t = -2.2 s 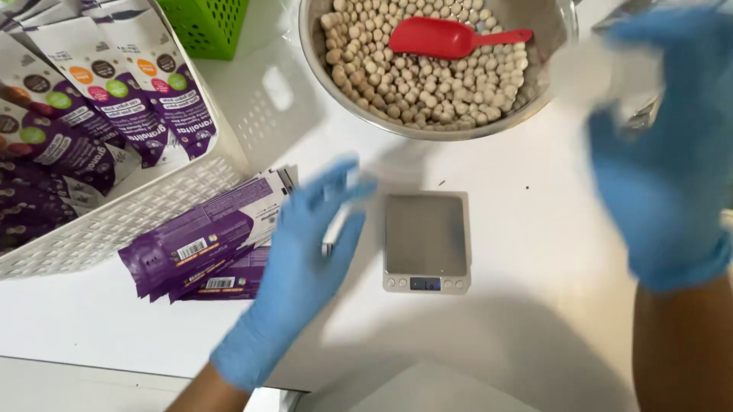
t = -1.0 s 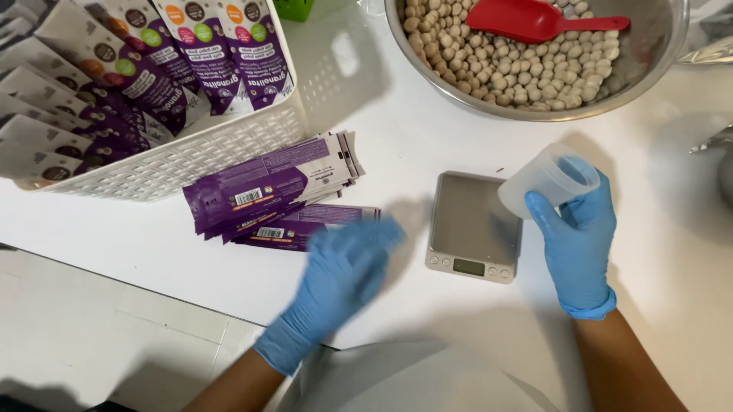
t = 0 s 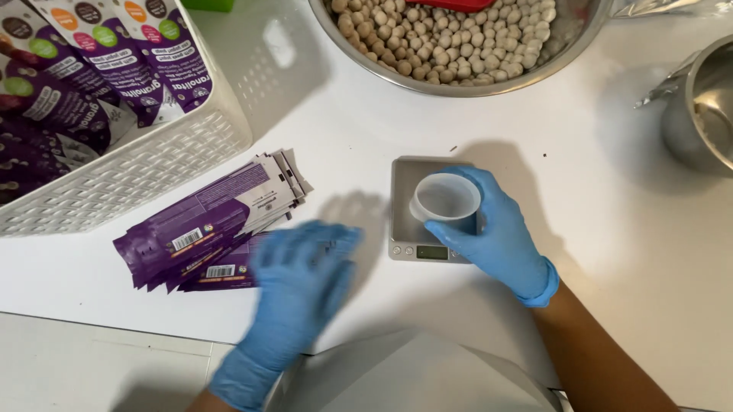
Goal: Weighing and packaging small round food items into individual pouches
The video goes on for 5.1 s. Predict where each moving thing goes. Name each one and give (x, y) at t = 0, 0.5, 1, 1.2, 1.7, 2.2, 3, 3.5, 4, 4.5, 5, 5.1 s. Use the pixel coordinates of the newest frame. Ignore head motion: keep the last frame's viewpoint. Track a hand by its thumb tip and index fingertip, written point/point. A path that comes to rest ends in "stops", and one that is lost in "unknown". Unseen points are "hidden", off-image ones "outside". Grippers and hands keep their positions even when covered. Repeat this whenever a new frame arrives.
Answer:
translucent plastic cup: (443, 200) (439, 201) (439, 201) (439, 201) (439, 201) (439, 201) (439, 201) (439, 201) (443, 197) (431, 178) (431, 189) (433, 184)
red plastic scoop: (456, 3) (456, 3) outside outside (476, 8) (564, 50) (614, 174) (611, 194) (533, 7) outside stops
portion of beige food balls: hidden hidden hidden hidden outside (548, 54) (585, 179) (581, 200) (428, 186) stops
single beige food ball: hidden hidden hidden hidden hidden hidden hidden hidden hidden (429, 35) (445, 171) (454, 145)
left hand: (343, 271)/(352, 236) (365, 282)/(398, 250) outside outside outside (376, 136)/(398, 127) (361, 158)/(387, 161) (419, 198)/(405, 141) (471, 237)/(468, 161) (359, 154)/(362, 132) (461, 224)/(464, 155) (458, 229)/(459, 151)
right hand: (431, 225)/(447, 173) (515, 218)/(499, 140) outside outside outside (611, 31)/(589, 24) (674, 139)/(638, 113) (674, 155)/(635, 140) outside (446, 35)/(424, 34) (454, 187)/(425, 168) (460, 166)/(436, 140)

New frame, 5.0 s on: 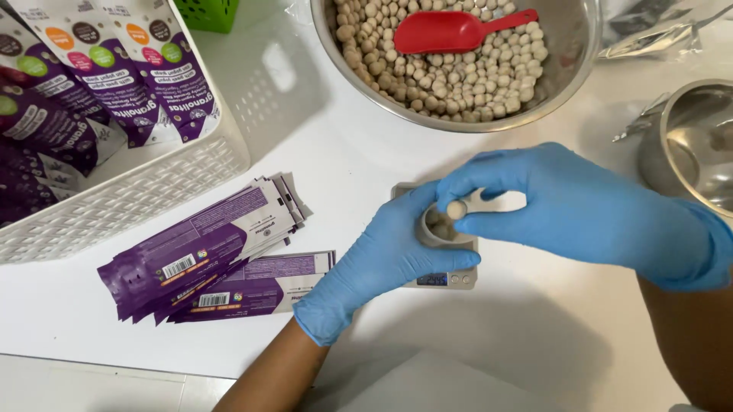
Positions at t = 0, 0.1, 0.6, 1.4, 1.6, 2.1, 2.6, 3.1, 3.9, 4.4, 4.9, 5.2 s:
translucent plastic cup: (443, 227) (449, 225) (450, 228) (450, 228) (450, 228) (450, 228) (495, 182) (501, 145) (460, 228) (556, 185) (543, 157) hidden
purple and white pouch: (254, 288) (254, 288) (255, 290) (403, 165) (448, 162) (442, 183) (383, 179) (412, 171) (367, 209) (407, 219) (357, 240) (325, 327)
portion of beige food balls: (439, 225) (439, 225) (439, 225) (439, 225) (439, 225) (439, 225) (494, 185) hidden hidden hidden hidden hidden
single beige food ball: (456, 209) (464, 185) hidden hidden hidden hidden hidden hidden hidden hidden hidden hidden
left hand: (470, 259)/(469, 191) (468, 264)/(466, 189) (323, 301)/(321, 277) (407, 139)/(415, 134) (452, 136)/(456, 141) (441, 142)/(448, 127) (389, 157)/(392, 153) (436, 143)/(443, 148) (346, 164)/(356, 165) (375, 182)/(378, 191) (350, 174)/(359, 186) (359, 181)/(375, 177)
right hand: (465, 226)/(436, 206) (470, 206)/(446, 179) (436, 93)/(426, 78) (421, 273)/(435, 169) (511, 229)/(510, 171) (480, 196)/(486, 195) (469, 216)/(481, 157) (541, 137)/(488, 114) (452, 248)/(464, 200) (539, 195)/(564, 147) (491, 182)/(513, 137) (415, 283)/(431, 174)

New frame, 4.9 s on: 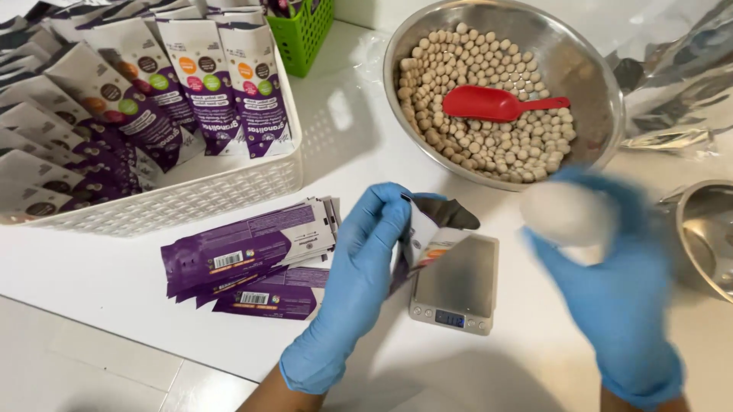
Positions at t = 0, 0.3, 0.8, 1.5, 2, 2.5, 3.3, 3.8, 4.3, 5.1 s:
translucent plastic cup: (566, 214) hidden hidden hidden hidden (481, 260) (481, 260) (481, 260) (481, 260) (476, 256)
red plastic scoop: (489, 104) (489, 104) (489, 104) (489, 104) (489, 104) (489, 104) (489, 104) (491, 121) (486, 127) (539, 246)
purple and white pouch: (426, 240) (429, 270) (442, 281) (387, 269) (369, 285) (267, 281) (143, 80) (165, 89) stops
portion of beige food balls: hidden hidden hidden hidden hidden hidden hidden hidden (465, 132) (521, 249)
left hand: (403, 203)/(408, 213) (418, 205)/(430, 205) (476, 294)/(487, 231) (438, 259)/(452, 198) (385, 196)/(436, 201) (283, 181)/(371, 183) (235, 159)/(235, 165) (362, 126)/(360, 115) (467, 182)/(446, 110) (501, 298)/(503, 209)
right hand: (517, 230)/(541, 195) (438, 309)/(464, 217) (440, 292)/(442, 267) (430, 266)/(422, 244) (385, 283)/(380, 268) (340, 288)/(330, 255) (168, 44)/(172, 24) (520, 104)/(515, 101) (506, 123)/(492, 122) (582, 224)/(579, 225)

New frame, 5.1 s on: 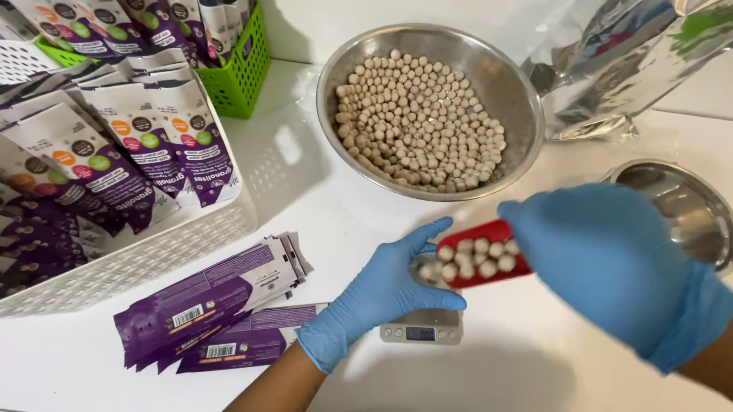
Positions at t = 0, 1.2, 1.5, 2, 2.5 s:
translucent plastic cup: (433, 271) (425, 277) (418, 281) (418, 280) (429, 279)
red plastic scoop: (486, 254) (424, 121) stops
portion of beige food balls: (472, 259) (419, 278) stops
left hand: (460, 310)/(452, 221) (411, 327)/(401, 264) (438, 290)/(417, 274) (439, 297)/(427, 263) (335, 323)/(328, 296)
right hand: (522, 226)/(521, 226) (438, 240)/(421, 248) (431, 262)/(415, 265) (420, 284)/(418, 287) (441, 305)/(444, 235)

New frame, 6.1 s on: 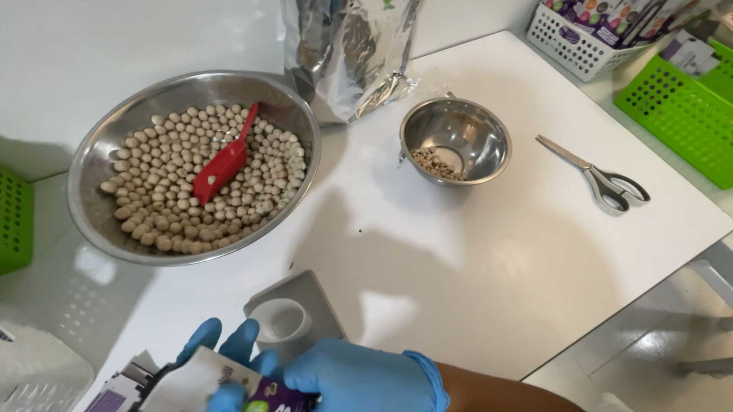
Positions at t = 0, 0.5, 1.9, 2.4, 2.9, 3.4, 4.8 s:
translucent plastic cup: (281, 322) (281, 322) (281, 322) (281, 322) (272, 330) (246, 347) (246, 347)
red plastic scoop: (223, 167) (223, 167) (215, 150) (217, 212) (272, 252) (206, 204) (172, 196)
purple and white pouch: (235, 389) (238, 390) hidden outside stops
portion of beige food balls: hidden hidden hidden (221, 221) (275, 251) (240, 351) (240, 351)
left hand: (208, 364)/(213, 330) (129, 338)/(218, 298) outside (195, 278)/(147, 232) (292, 344)/(275, 290) (238, 361)/(212, 305) (160, 352)/(151, 332)
right hand: outside outside (238, 126)/(231, 127) (233, 198)/(239, 203) (293, 209)/(290, 203) (236, 183)/(230, 179) (250, 198)/(246, 204)

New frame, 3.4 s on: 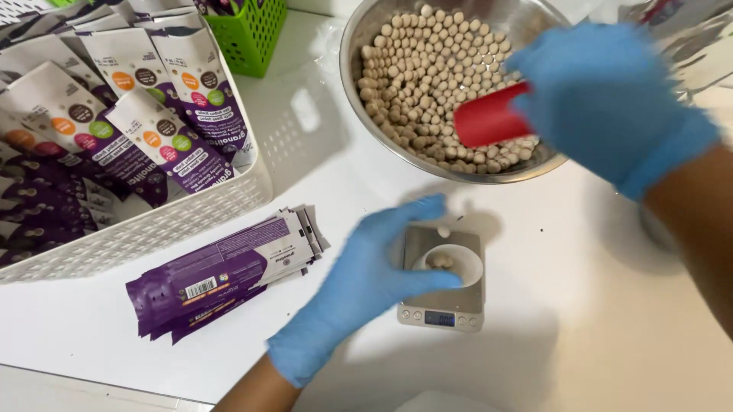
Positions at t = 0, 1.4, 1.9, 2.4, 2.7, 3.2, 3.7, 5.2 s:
translucent plastic cup: (449, 267) (449, 267) (449, 267) (449, 267) (449, 267) (449, 267) (504, 207) hidden
red plastic scoop: (499, 116) (459, 87) stops
purple and white pouch: (218, 272) (218, 272) (218, 272) (226, 276) (270, 264) (420, 234) (382, 213) (431, 258)
portion of beige food balls: (442, 263) (442, 263) (442, 263) (442, 263) (442, 263) (442, 263) (500, 207) hidden
left hand: (453, 277)/(439, 210) (400, 224)/(405, 203) (311, 250)/(305, 226) (279, 263)/(275, 247) (312, 251)/(309, 247) (436, 204)/(431, 210) (373, 201)/(374, 195) (454, 283)/(423, 169)
right hand: (524, 110)/(517, 103) (475, 128)/(463, 130) (458, 205)/(450, 183) (475, 252)/(457, 218) (496, 251)/(496, 179) (416, 287)/(419, 254) (478, 235)/(498, 184) (412, 306)/(408, 273)

